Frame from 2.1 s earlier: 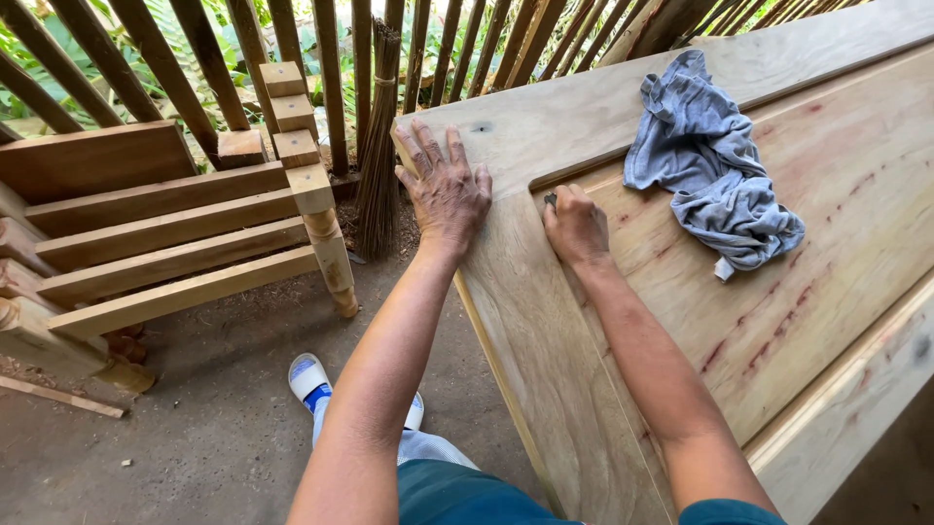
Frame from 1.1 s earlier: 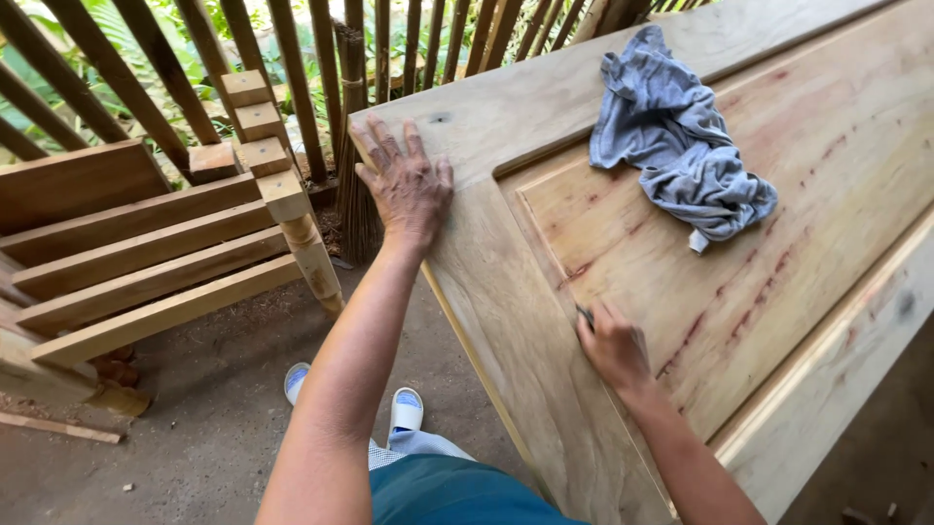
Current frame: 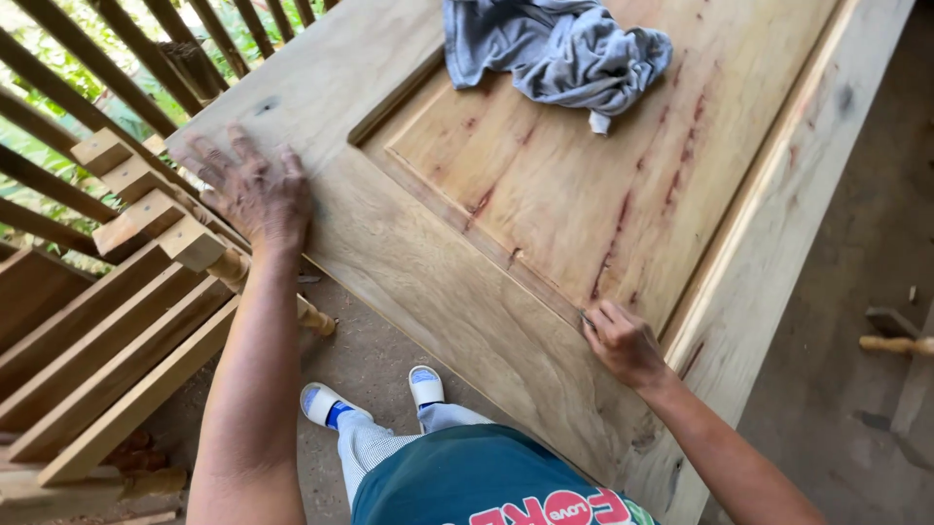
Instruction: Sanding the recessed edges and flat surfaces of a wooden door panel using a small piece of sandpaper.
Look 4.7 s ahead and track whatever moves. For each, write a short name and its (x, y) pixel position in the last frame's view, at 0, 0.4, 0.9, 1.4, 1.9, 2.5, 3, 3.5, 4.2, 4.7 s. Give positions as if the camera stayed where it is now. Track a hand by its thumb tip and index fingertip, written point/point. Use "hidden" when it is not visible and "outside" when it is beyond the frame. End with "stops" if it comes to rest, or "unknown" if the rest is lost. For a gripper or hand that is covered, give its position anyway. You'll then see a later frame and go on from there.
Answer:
small folded dark sandpaper: (585, 319) (529, 266) (605, 351) (607, 334) (690, 420) (664, 425) (682, 433) (649, 385) (603, 314) (606, 324)
left hand: (286, 151)/(235, 129) (294, 145)/(242, 123) (299, 134)/(245, 114) (435, 192)/(432, 189) (627, 348)/(649, 328) (588, 305)/(625, 280) (628, 329)/(657, 296) (612, 378)/(662, 362) (590, 319)/(593, 309) (601, 333)/(593, 314)
right hand: (585, 318)/(589, 319) (537, 271)/(536, 262) (614, 351)/(621, 361) (597, 332)/(604, 330) (698, 404)/(698, 419) (679, 412)/(676, 427) (696, 424)/(691, 435) (665, 382)/(660, 385) (706, 451)/(743, 471) (669, 436)/(700, 470)

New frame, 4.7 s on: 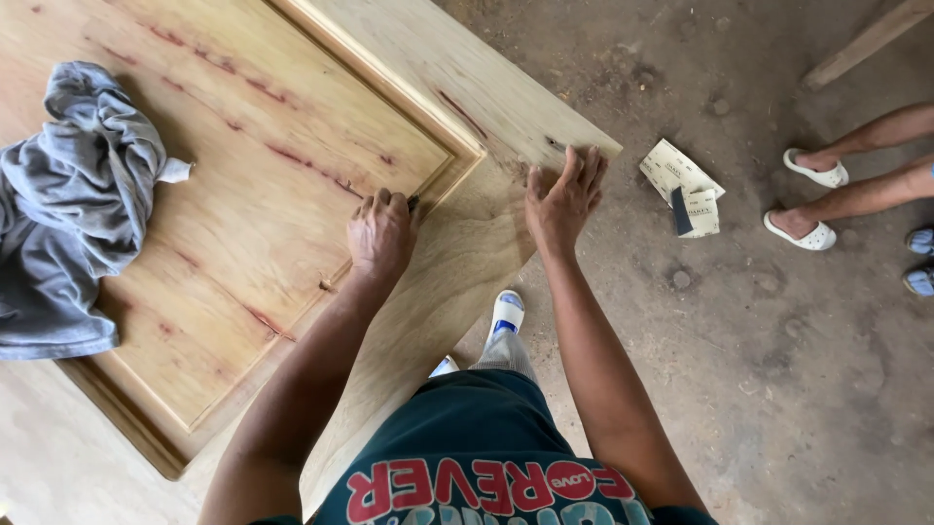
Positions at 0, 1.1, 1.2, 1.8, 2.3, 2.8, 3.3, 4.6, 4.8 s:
small folded dark sandpaper: (412, 204) (455, 153) (451, 157) (434, 174) (445, 164) (458, 143) (462, 143) (438, 162) (426, 178)
left hand: (420, 212)/(399, 216) (456, 164)/(441, 165) (458, 169)/(437, 171) (439, 184)/(420, 185) (445, 175)/(431, 174) (460, 158)/(442, 157) (461, 157)/(445, 156) (442, 169)/(429, 174) (430, 187)/(415, 190)

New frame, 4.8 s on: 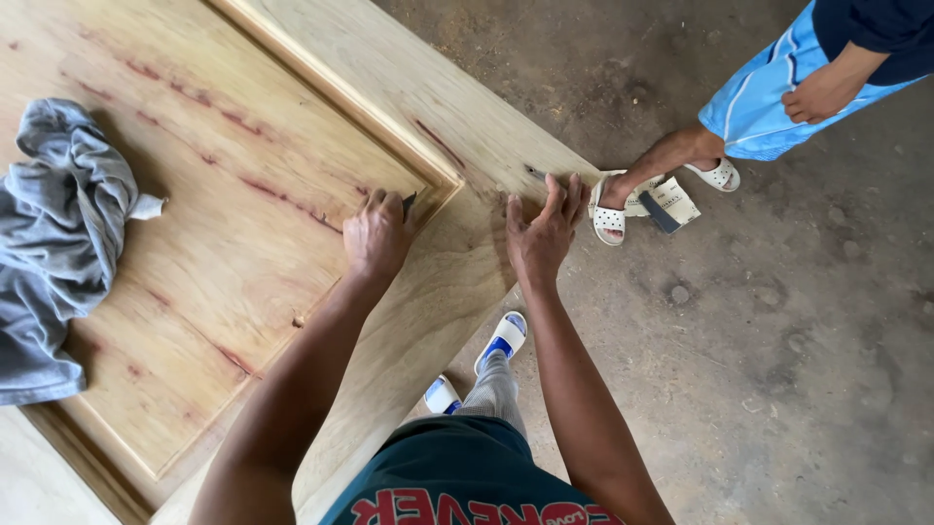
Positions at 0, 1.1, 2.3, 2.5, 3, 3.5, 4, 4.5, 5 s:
small folded dark sandpaper: (407, 204) (404, 204) (407, 214) (432, 184) (429, 184) (435, 185) (428, 185) (407, 208) (405, 207)
left hand: (411, 213)/(396, 216) (408, 217)/(394, 214) (410, 225)/(395, 225) (433, 197)/(420, 196) (429, 197)/(417, 198) (433, 195)/(424, 195) (429, 195)/(419, 197) (410, 215)/(395, 217) (408, 217)/(395, 217)

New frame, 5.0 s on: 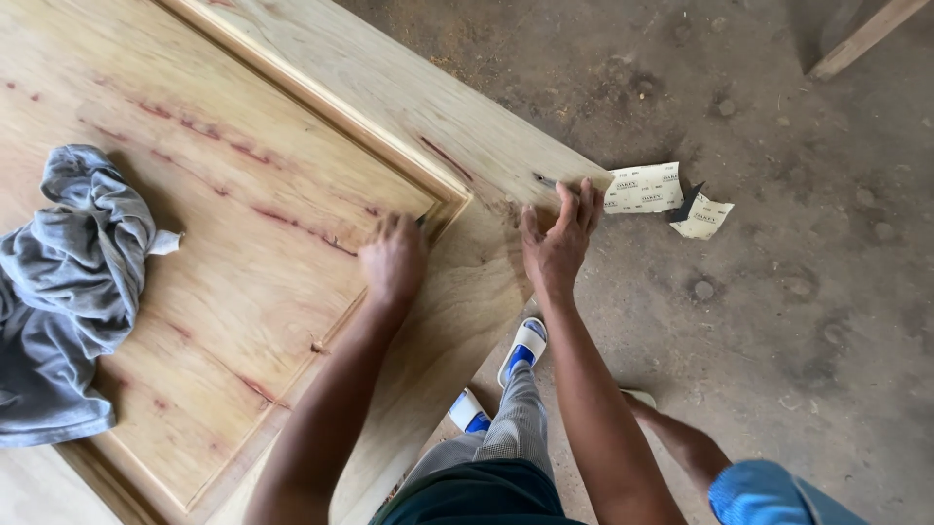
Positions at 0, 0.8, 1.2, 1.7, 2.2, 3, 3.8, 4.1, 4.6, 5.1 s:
small folded dark sandpaper: (420, 222) (391, 243) (300, 364) (304, 395) (307, 409) (372, 339) (434, 264) (461, 239) stops
left hand: (424, 232)/(411, 233) (393, 249)/(383, 252) (315, 366)/(308, 355) (309, 405)/(306, 376) (305, 425)/(299, 388) (359, 362)/(362, 326) (420, 273)/(425, 251) (446, 250)/(451, 226) (446, 246)/(452, 233) (449, 245)/(454, 235)
right hand: (527, 210)/(557, 185) (532, 206)/(561, 182) (423, 276)/(417, 246) (445, 242)/(446, 226) (423, 297)/(410, 279) (501, 252)/(490, 222) (503, 249)/(497, 218) stops

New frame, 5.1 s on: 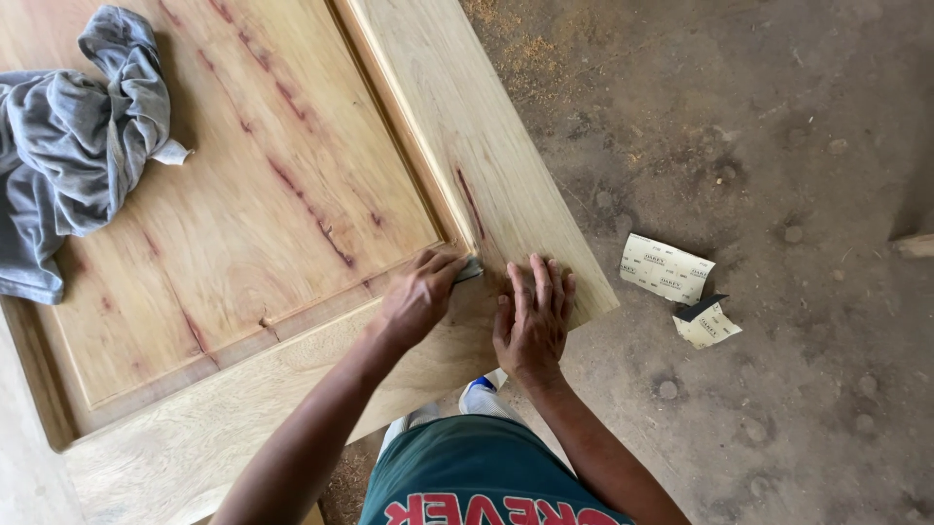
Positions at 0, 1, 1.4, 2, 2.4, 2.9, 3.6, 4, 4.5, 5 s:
small folded dark sandpaper: (468, 268) (460, 272) (313, 346) (344, 354) (188, 439) (231, 421) (215, 422) (136, 460) (147, 463) outside
left hand: (455, 274)/(464, 265) (447, 276)/(457, 262) (302, 354)/(315, 337) (322, 363)/(337, 339) (176, 445)/(185, 428) (215, 426)/(229, 410) (204, 424)/(213, 410) (130, 463)/(132, 448) (140, 477)/(149, 448) outside
right hand: (503, 294)/(511, 263) (495, 294)/(501, 261) (492, 297)/(495, 267) (458, 299)/(449, 272) (456, 302)/(449, 280) (444, 298)/(444, 284) (326, 368)/(306, 356) (446, 293)/(449, 266) (271, 368)/(235, 352) (106, 435)/(68, 382)

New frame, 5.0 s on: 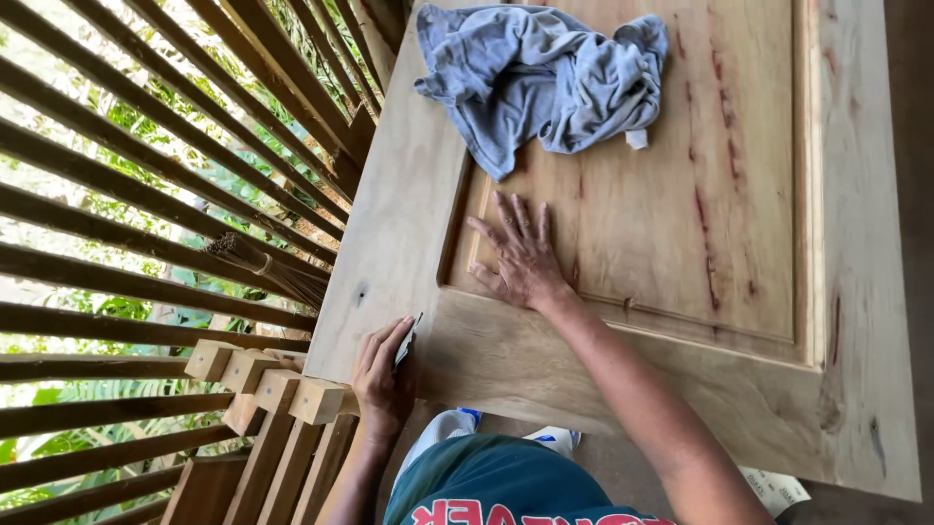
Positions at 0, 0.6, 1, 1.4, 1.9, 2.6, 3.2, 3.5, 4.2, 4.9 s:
small folded dark sandpaper: (407, 340) (401, 342) (396, 343) (399, 340) (398, 341) (423, 342) (418, 351) (434, 326) (461, 227) (461, 215)
crumpled blue-gray cloth: (540, 83) (540, 83) (540, 83) (540, 83) (540, 83) (540, 83) (540, 83) (578, 42) (727, 71) (727, 71)
left hand: (413, 346)/(410, 317) (404, 347)/(407, 319) (396, 349)/(399, 317) (398, 344)/(401, 316) (400, 339)/(402, 317) (424, 347)/(414, 324) (417, 356)/(410, 329) (430, 334)/(419, 305) (467, 242)/(455, 203) (466, 229)/(451, 182)
right hand: (472, 267)/(472, 216) (515, 275)/(505, 230) (484, 274)/(476, 223) (483, 271)/(486, 214) (534, 289)/(546, 218) (515, 311)/(495, 272) (505, 188)/(486, 171) (565, 85)/(563, 52) (657, 162)/(679, 124) (646, 160)/(662, 132)

